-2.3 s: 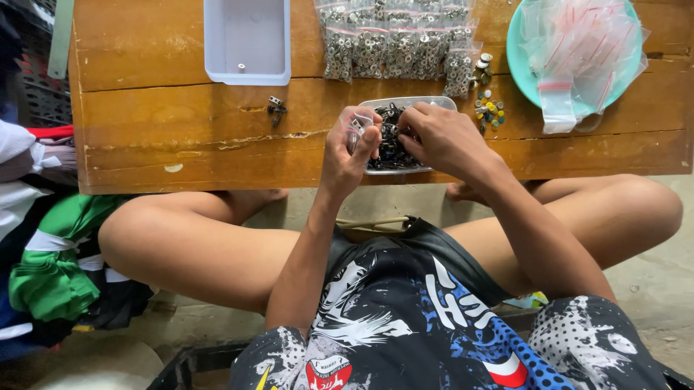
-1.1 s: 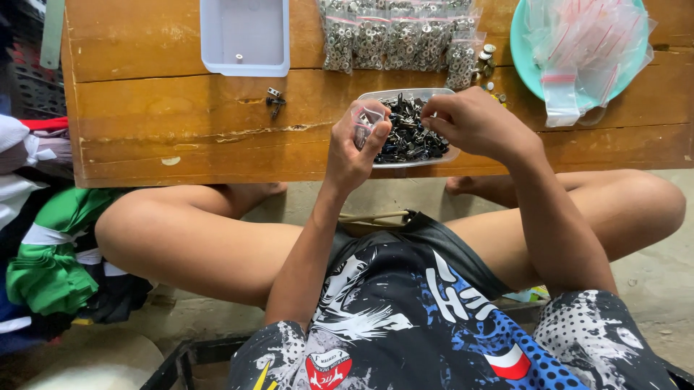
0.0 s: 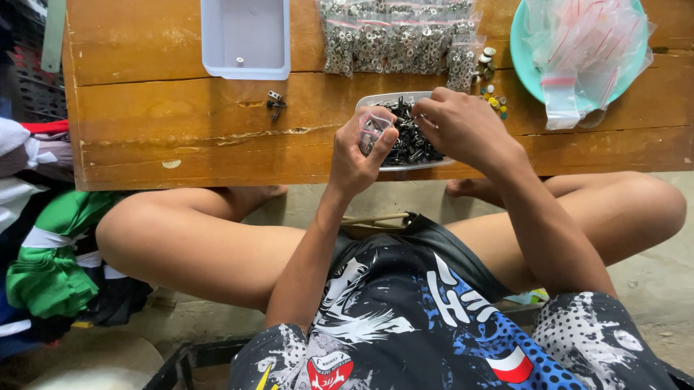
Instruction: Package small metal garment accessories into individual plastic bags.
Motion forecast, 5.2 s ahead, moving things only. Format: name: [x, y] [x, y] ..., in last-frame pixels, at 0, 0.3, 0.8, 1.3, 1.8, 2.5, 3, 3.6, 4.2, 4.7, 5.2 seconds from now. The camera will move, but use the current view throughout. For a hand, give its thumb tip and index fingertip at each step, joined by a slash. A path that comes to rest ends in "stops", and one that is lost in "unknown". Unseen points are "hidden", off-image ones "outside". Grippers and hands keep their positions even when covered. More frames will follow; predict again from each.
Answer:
small zip bag filled with silver fasteners: [373, 132] [373, 133] [377, 133] [391, 140] [391, 130] [394, 132] [395, 130] [404, 128] [406, 130] stops
small silver fastener: hidden hidden [411, 124] [397, 125] hidden hidden hidden hidden hidden hidden hidden
left hand: [396, 135]/[394, 122] [396, 134]/[396, 122] [399, 135]/[398, 120] [419, 149]/[406, 119] [397, 152]/[402, 103] [410, 142]/[412, 117] [411, 133]/[408, 130] [418, 147]/[416, 120] [419, 150]/[417, 130] [419, 137]/[419, 129] [429, 155]/[424, 119]
right hand: [418, 122]/[420, 121] [404, 135]/[416, 129] [415, 124]/[413, 124] [417, 123]/[403, 120] [410, 127]/[400, 125] [415, 130]/[406, 124] [415, 128]/[409, 126] [422, 116]/[412, 114] [420, 130]/[411, 116] [424, 124]/[421, 118] [417, 128]/[416, 122]

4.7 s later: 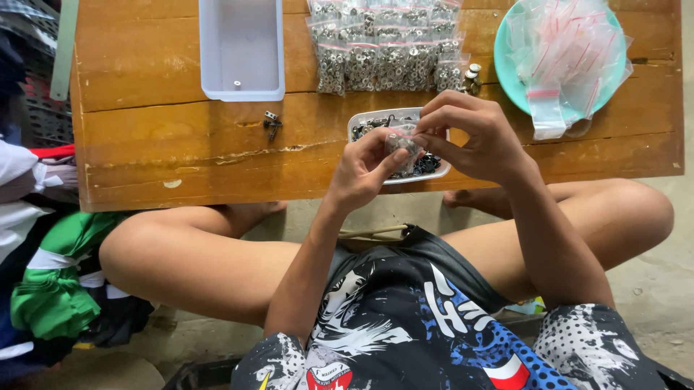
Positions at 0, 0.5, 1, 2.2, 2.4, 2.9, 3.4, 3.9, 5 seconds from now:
small zip bag filled with silver fasteners: [402, 148] [404, 148] [403, 148] [333, 89] [332, 90] [338, 82] stops
clear zip bag with red stripe: [547, 113] [547, 113] [547, 113] [547, 113] [547, 113] [545, 106] [543, 107] [493, 92] [400, 159]
left hand: [413, 151]/[413, 144] [424, 168]/[417, 134] [417, 169]/[409, 135] [328, 88]/[307, 61] [333, 100]/[315, 70] [336, 116]/[329, 82] [340, 116]/[336, 91] [370, 115]/[370, 104] [398, 140]/[395, 138]
right hand: [417, 139]/[414, 134] [411, 143]/[410, 137] [413, 140]/[411, 136] [407, 154]/[397, 123] [433, 134]/[424, 119] [532, 104]/[557, 99] [547, 98]/[543, 95] [504, 78]/[498, 78] [413, 145]/[396, 136]

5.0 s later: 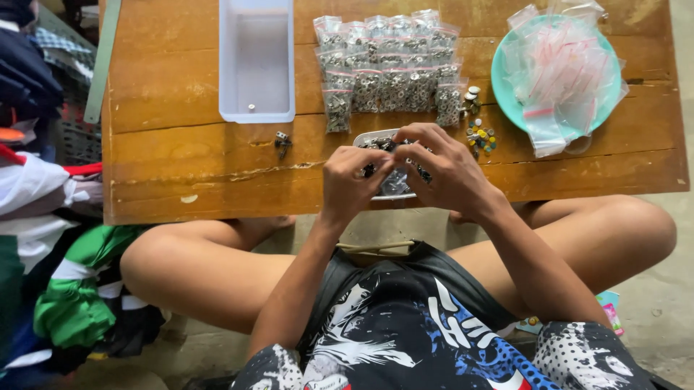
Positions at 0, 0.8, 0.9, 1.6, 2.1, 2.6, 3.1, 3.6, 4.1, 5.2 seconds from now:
clear zip bag with red stripe: [395, 179] [394, 169] [394, 168] [391, 172] [388, 170] [394, 157] [391, 149] [390, 151] [386, 128] [405, 149]
left hand: [395, 160]/[392, 158] [394, 161]/[391, 137] [395, 161]/[392, 138] [394, 159]/[393, 149] [382, 154]/[395, 146] [388, 154]/[387, 135] [373, 145]/[373, 142] [362, 140]/[365, 139] [364, 142]/[342, 123] [407, 164]/[408, 131]
right hand: [408, 165]/[392, 157] [405, 165]/[404, 151] [404, 164]/[402, 151] [404, 165]/[396, 153] [400, 169]/[391, 165] [403, 165]/[395, 168] [413, 155]/[400, 154] [406, 163]/[400, 173] [422, 151]/[402, 149] [407, 173]/[404, 170]

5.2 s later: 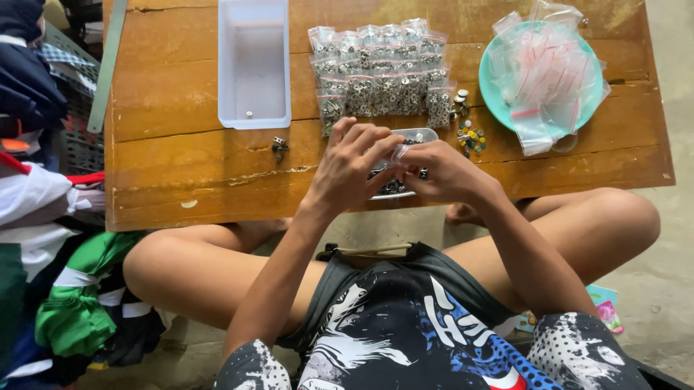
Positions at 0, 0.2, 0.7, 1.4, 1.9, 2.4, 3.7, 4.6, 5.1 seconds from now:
clear zip bag with red stripe: [398, 155] [396, 156] [356, 138] [356, 142] [355, 140] [352, 139] stops
left hand: [402, 169]/[401, 138] [403, 171]/[400, 140] [371, 147]/[365, 118] [368, 149]/[365, 122] [367, 147]/[363, 121] [362, 146]/[359, 120] [359, 148]/[356, 123] [357, 147]/[352, 120] [355, 143]/[353, 122]
right hand: [402, 178]/[398, 175] [401, 181]/[394, 178] [389, 168]/[380, 145] [385, 158]/[381, 147] [393, 160]/[393, 157] [387, 172]/[384, 166] [406, 160]/[409, 154] [397, 170]/[387, 161] [393, 168]/[383, 155]

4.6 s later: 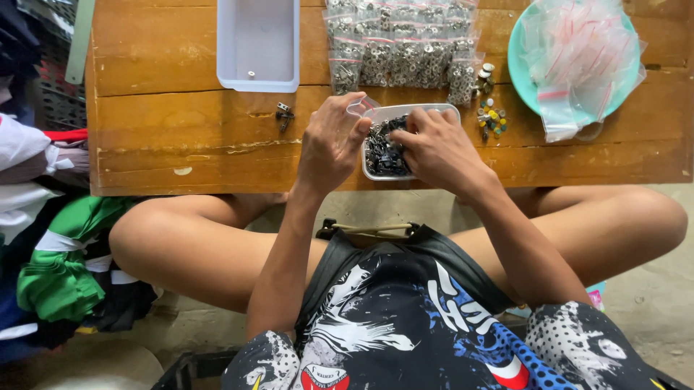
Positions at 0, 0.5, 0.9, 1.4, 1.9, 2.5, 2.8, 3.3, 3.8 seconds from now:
clear zip bag with red stripe: [359, 110] [360, 110] [363, 116] [369, 119] [367, 117] [369, 120] stops
round brass button: hidden [385, 125] [385, 125] [391, 124] [395, 124] [524, 66] [488, 81] [482, 76] [485, 76]
left hand: [369, 123]/[366, 91] [368, 118]/[366, 93] [375, 129]/[371, 100] [381, 130]/[377, 100] [379, 128]/[375, 100] [380, 130]/[375, 108] [379, 132]/[374, 109] [380, 133]/[376, 113] [384, 132]/[379, 105]
right hand: [407, 150]/[396, 139] [402, 147]/[393, 132] [420, 150]/[417, 145] [398, 131]/[399, 131] [400, 121]/[403, 123] [528, 65]/[533, 48] [493, 85]/[486, 76] [489, 75]/[488, 68] [398, 153]/[406, 118]

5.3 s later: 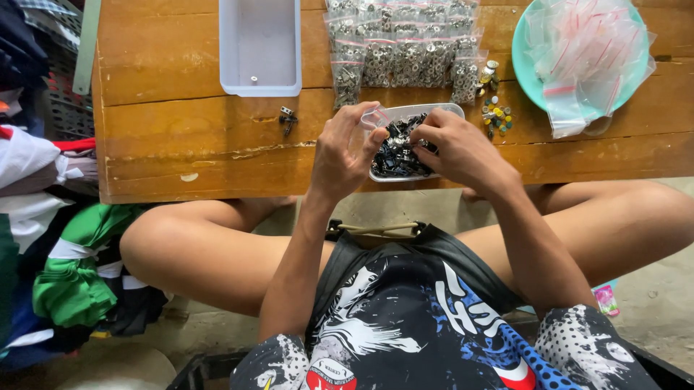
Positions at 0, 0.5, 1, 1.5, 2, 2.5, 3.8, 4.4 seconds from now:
clear zip bag with red stripe: [372, 122] [373, 124] [381, 131] [387, 132] [382, 133] [379, 131] [365, 121] [393, 133]
left hand: [385, 134]/[378, 104] [387, 137]/[379, 107] [397, 140]/[388, 109] [401, 146]/[392, 112] [396, 144]/[389, 110] [389, 142]/[387, 109] [360, 131]/[373, 103] [407, 149]/[396, 113]
right hand: [417, 151]/[416, 144] [442, 132]/[437, 129] [433, 131]/[427, 135] [434, 126]/[427, 113] [423, 148]/[431, 142] [411, 147]/[406, 135] [402, 145]/[400, 138] [416, 131]/[415, 115]

